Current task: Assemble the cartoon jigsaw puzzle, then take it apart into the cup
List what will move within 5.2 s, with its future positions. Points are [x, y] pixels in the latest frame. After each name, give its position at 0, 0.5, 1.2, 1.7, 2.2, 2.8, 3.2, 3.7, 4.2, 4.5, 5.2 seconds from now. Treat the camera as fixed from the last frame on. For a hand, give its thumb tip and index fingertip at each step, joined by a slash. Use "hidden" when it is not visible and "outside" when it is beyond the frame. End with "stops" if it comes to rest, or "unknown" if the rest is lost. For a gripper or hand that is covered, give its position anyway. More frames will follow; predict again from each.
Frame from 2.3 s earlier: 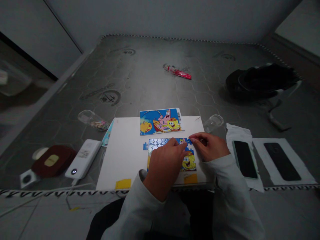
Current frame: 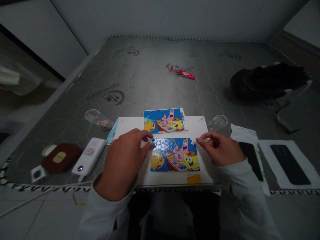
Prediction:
blue jigsaw piece: [150, 142] [147, 147] [187, 142] [194, 139] stops
left hand: [151, 144]/[152, 138] [147, 145]/[147, 145] [183, 144]/[182, 144] [190, 151]/[188, 146] [187, 152]/[187, 145] [188, 152]/[187, 146] [188, 151]/[187, 145] [188, 151]/[187, 146] [188, 151]/[187, 145] [188, 151]/[187, 146] [179, 147]/[179, 142]
right hand: [197, 138]/[200, 142] [197, 138]/[200, 141] [190, 144]/[188, 147] [196, 136]/[195, 136] [195, 136]/[194, 137] [192, 138]/[193, 139] [193, 137]/[195, 138] [192, 140]/[193, 139] [194, 139]/[194, 138] [193, 139]/[193, 138] [200, 134]/[198, 133]

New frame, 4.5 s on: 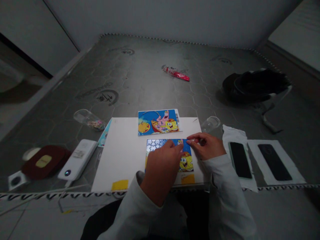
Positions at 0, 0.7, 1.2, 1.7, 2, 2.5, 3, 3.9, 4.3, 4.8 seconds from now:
left hand: [182, 152]/[181, 147] [173, 148]/[174, 143] [146, 160]/[145, 140] [151, 165]/[150, 141] [151, 163]/[150, 143] [154, 161]/[148, 153] [151, 158]/[144, 154] [148, 156]/[136, 157] [145, 150]/[134, 153] [144, 151]/[134, 153]
right hand: [188, 140]/[187, 139] [194, 135]/[192, 134] [190, 156]/[193, 140] [189, 159]/[191, 142] [189, 160]/[188, 141] [184, 157]/[188, 146] [188, 157]/[192, 149] [191, 152]/[196, 150] [184, 150]/[199, 152] [192, 151]/[201, 151]

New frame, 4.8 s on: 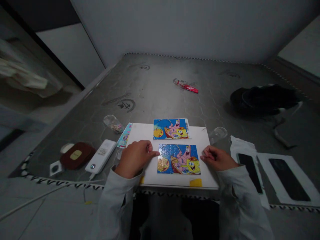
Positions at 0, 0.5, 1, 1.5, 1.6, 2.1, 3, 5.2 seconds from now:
cartoon jigsaw puzzle: [178, 159] [178, 159] [178, 159] [178, 159] [178, 159] [178, 159] [178, 159] [176, 152]
left hand: [157, 153]/[149, 153] [124, 199]/[139, 178] outside/[138, 232] [137, 231]/[144, 219] [136, 232]/[143, 221] [147, 220]/[151, 212] [153, 220]/[149, 208] unknown
right hand: [200, 157]/[208, 158] [222, 154]/[218, 151] [231, 223]/[230, 213] [218, 211]/[218, 202] [218, 203]/[219, 195] [199, 198]/[198, 190] [198, 202]/[200, 193] [193, 152]/[196, 152]

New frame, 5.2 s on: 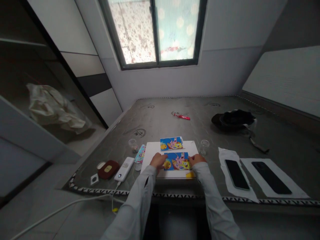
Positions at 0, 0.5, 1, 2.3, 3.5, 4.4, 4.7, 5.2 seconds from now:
right hand: [188, 158]/[191, 159] [186, 158]/[188, 158] [185, 157]/[188, 158] [184, 156]/[184, 156] [180, 160]/[181, 156] [182, 157]/[181, 155] stops

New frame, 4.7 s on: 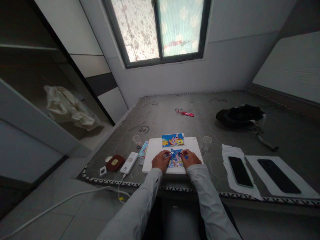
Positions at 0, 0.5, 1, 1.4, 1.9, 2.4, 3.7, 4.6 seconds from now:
left hand: [170, 155]/[168, 154] [172, 156]/[170, 153] [172, 157]/[170, 153] [171, 156]/[169, 154] [170, 156]/[169, 154] [171, 156]/[169, 153] [170, 155]/[169, 153] [171, 167]/[169, 155]
right hand: [181, 154]/[182, 154] [182, 152]/[182, 152] [177, 155]/[179, 155] [174, 159]/[175, 157] [172, 162]/[172, 155] [175, 159]/[172, 152] [176, 158]/[176, 156] [177, 162]/[178, 154]

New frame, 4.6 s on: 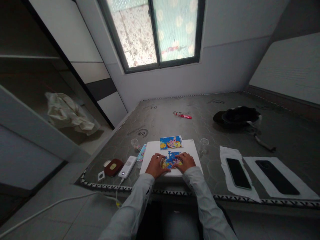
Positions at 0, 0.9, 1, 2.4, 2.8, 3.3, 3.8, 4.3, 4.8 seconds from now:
left hand: [169, 170]/[166, 158] [167, 163]/[166, 159] [167, 163]/[166, 159] [165, 161]/[163, 157] [164, 162]/[163, 157] [165, 161]/[164, 157] [165, 161]/[164, 157] [166, 161]/[165, 158] [163, 159]/[162, 156]

